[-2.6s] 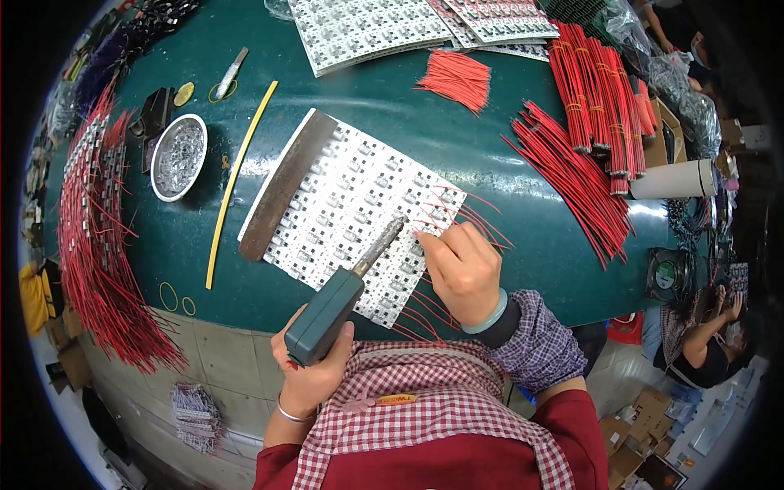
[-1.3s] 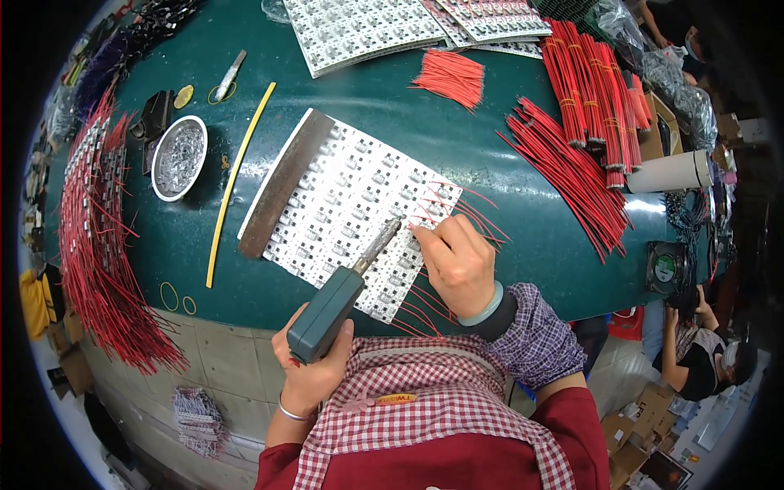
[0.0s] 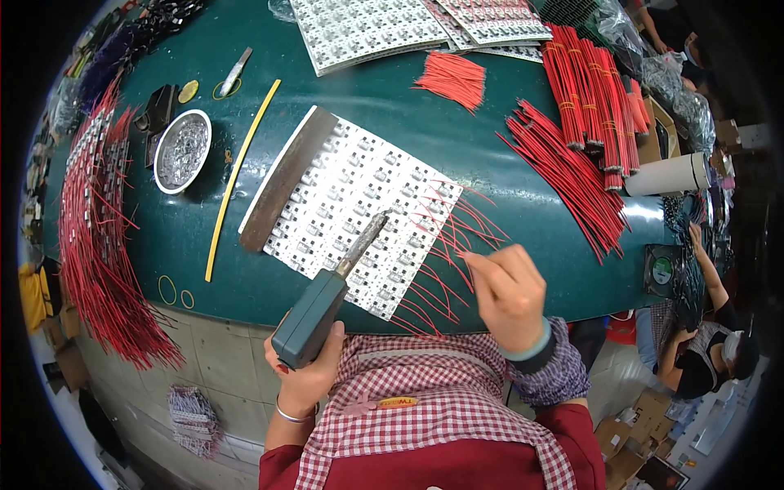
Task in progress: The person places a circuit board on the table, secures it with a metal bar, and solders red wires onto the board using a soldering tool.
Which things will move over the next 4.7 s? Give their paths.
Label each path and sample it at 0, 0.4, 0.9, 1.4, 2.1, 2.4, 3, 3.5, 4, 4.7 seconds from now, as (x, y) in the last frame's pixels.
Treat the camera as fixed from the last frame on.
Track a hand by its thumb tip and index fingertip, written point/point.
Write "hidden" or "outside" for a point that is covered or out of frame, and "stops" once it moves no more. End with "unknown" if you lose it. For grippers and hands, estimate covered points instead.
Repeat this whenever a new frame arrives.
dark green soldering gun: (320, 306) (321, 310) (333, 312) (324, 317) (322, 315) (325, 315) (333, 315) (323, 319) (322, 323) (327, 327)
left hand: (339, 324)/(326, 318) (343, 328)/(330, 324) (348, 330)/(335, 322) (342, 332)/(333, 324) (339, 333)/(330, 323) (339, 334)/(330, 327) (343, 334)/(337, 327) (339, 339)/(331, 328) (336, 341)/(325, 330) (338, 344)/(333, 336)
right hand: (479, 268)/(473, 255) (430, 244)/(422, 236) (426, 241)/(418, 233) (428, 241)/(418, 233) (429, 261)/(423, 252) (415, 249)/(414, 245) (414, 254)/(411, 245) (420, 257)/(417, 249) stops

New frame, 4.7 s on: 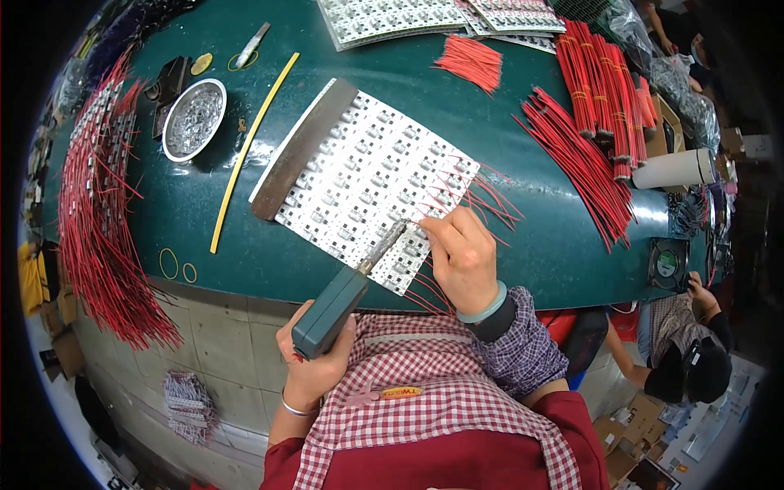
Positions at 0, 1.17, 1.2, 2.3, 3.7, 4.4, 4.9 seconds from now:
dark green soldering gun: (338, 301) (308, 283) (308, 282) (279, 263) (337, 94) (331, 114) (355, 116)
left hand: (348, 320)/(344, 311) (333, 302)/(317, 293) (333, 301)/(318, 292) (308, 284)/(301, 277) (296, 218)/(302, 218) (269, 228)/(274, 237) (306, 232)/(301, 213)
right hand: (434, 234)/(429, 224) (461, 71)/(466, 66) (461, 71)/(465, 65) (426, 113)/(429, 111) (447, 148)/(450, 145) (430, 142)/(433, 133) (435, 146)/(436, 137)

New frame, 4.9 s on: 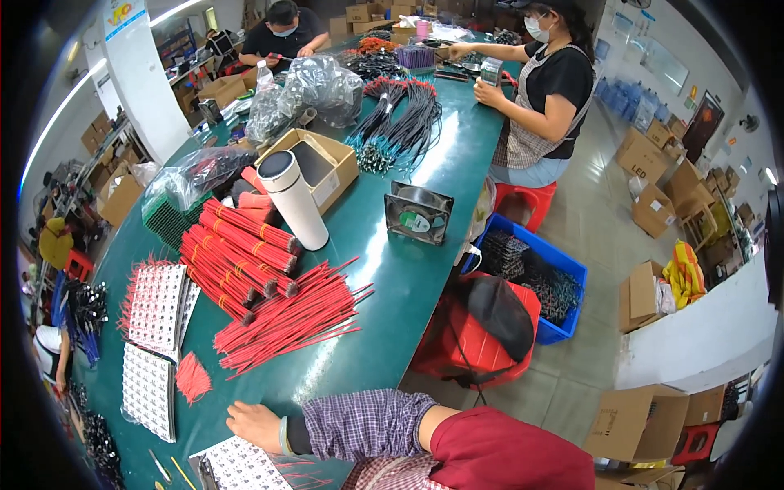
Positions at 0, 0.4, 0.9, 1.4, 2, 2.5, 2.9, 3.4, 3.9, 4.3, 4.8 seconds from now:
dark green soldering gun: (207, 475) (193, 462) (199, 479) outside outside outside outside outside outside stops
small bunch of short red wires: hidden hidden hidden hidden (275, 471) (281, 483) (286, 483) (285, 483) (284, 483) (287, 486) (291, 487)
right hand: (245, 430)/(240, 426) (250, 421)/(248, 417) (255, 401)/(255, 392) (258, 412)/(256, 407) (289, 471)/(276, 473) (295, 480)/(279, 481) (300, 481)/(284, 480) (298, 480)/(283, 479) (298, 482)/(284, 480) (300, 480)/(284, 482) (304, 479)/(287, 483)

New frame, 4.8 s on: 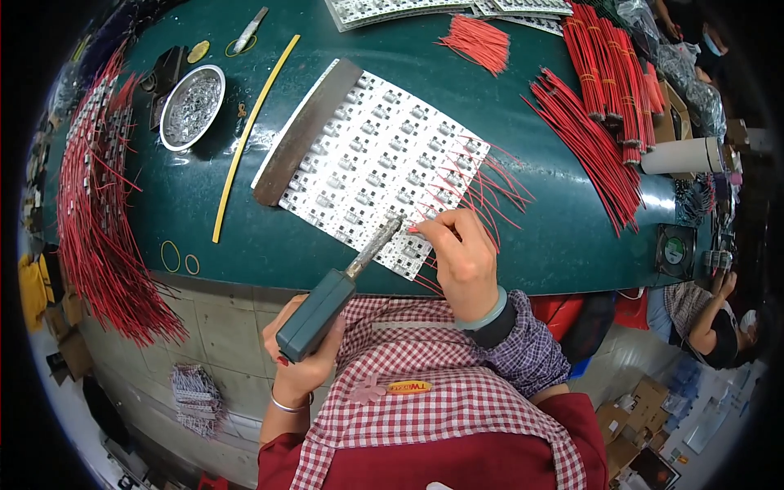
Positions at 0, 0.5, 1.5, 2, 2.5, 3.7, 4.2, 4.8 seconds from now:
dark green soldering gun: (323, 305) (329, 305) (324, 310) (329, 312) (318, 317) (323, 325) stops
small bunch of short red wires: (413, 229) (412, 227) (406, 232) (407, 232) (406, 233) (406, 241) (401, 247) (398, 247)
left hand: (337, 323)/(329, 308) (339, 319)/(332, 311) (335, 327)/(327, 313) (337, 324)/(330, 316) (332, 332)/(325, 317) (333, 337)/(326, 330) stops
right hand: (438, 241)/(426, 224) (439, 240)/(424, 223) (422, 247)/(415, 233) (421, 247)/(415, 233) (423, 246)/(415, 233) (428, 254)/(411, 239) (420, 258)/(411, 247) (412, 261)/(403, 252)

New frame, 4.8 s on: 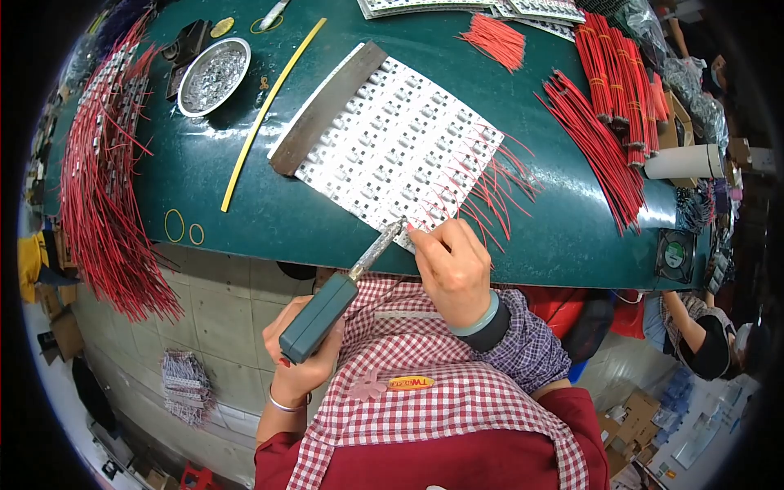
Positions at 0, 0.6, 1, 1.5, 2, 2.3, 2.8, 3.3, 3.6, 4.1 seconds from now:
dark green soldering gun: (326, 307) (327, 307) (331, 308) (323, 313) (333, 308) (331, 310) (323, 314) (323, 321) (325, 322) (319, 325)
left hand: (335, 322)/(330, 310) (338, 321)/(331, 309) (338, 320)/(332, 312) (335, 329)/(327, 314) (341, 321)/(335, 311) (341, 322)/(335, 316) (336, 330)/(328, 316) (333, 335)/(326, 321) (337, 335)/(329, 323) (333, 338)/(326, 328)

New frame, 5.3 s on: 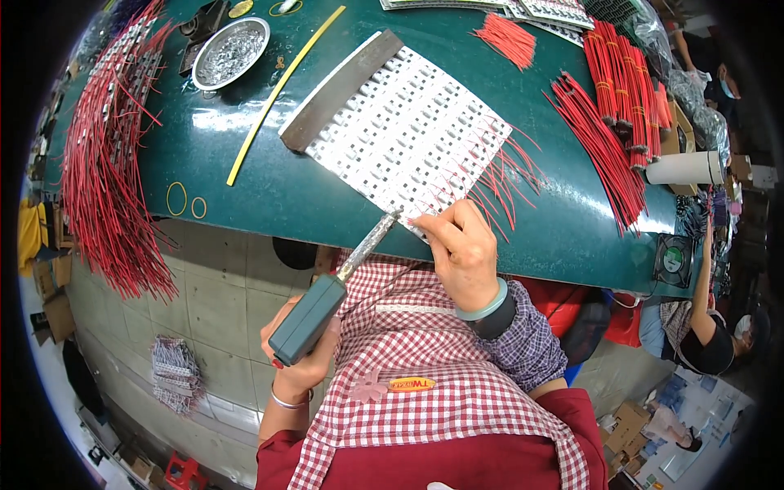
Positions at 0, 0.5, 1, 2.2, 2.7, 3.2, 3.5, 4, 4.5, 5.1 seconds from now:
dark green soldering gun: (316, 309) (320, 311) (327, 308) (298, 303) (309, 299) (296, 309) (298, 304) (308, 296) (292, 306) (265, 242)
small bunch of short red wires: (413, 220) (410, 231) (408, 230) (389, 215) (382, 212) (382, 213) (385, 211) (392, 201) (390, 201) hidden
left hand: (330, 324)/(322, 309) (332, 326)/(324, 309) (334, 323)/(329, 310) (318, 319)/(306, 301) (319, 311)/(312, 302) (315, 319)/(306, 308) (317, 317)/(307, 300) (323, 312)/(314, 300) (315, 317)/(305, 302) (297, 280)/(291, 256)
right hand: (432, 229)/(422, 219) (420, 242)/(415, 230) (417, 241)/(415, 231) (402, 229)/(398, 220) (392, 224)/(389, 215) (393, 224)/(390, 215) (400, 219)/(397, 211) (406, 211)/(401, 201) (404, 211)/(399, 202) (393, 209)/(396, 201)

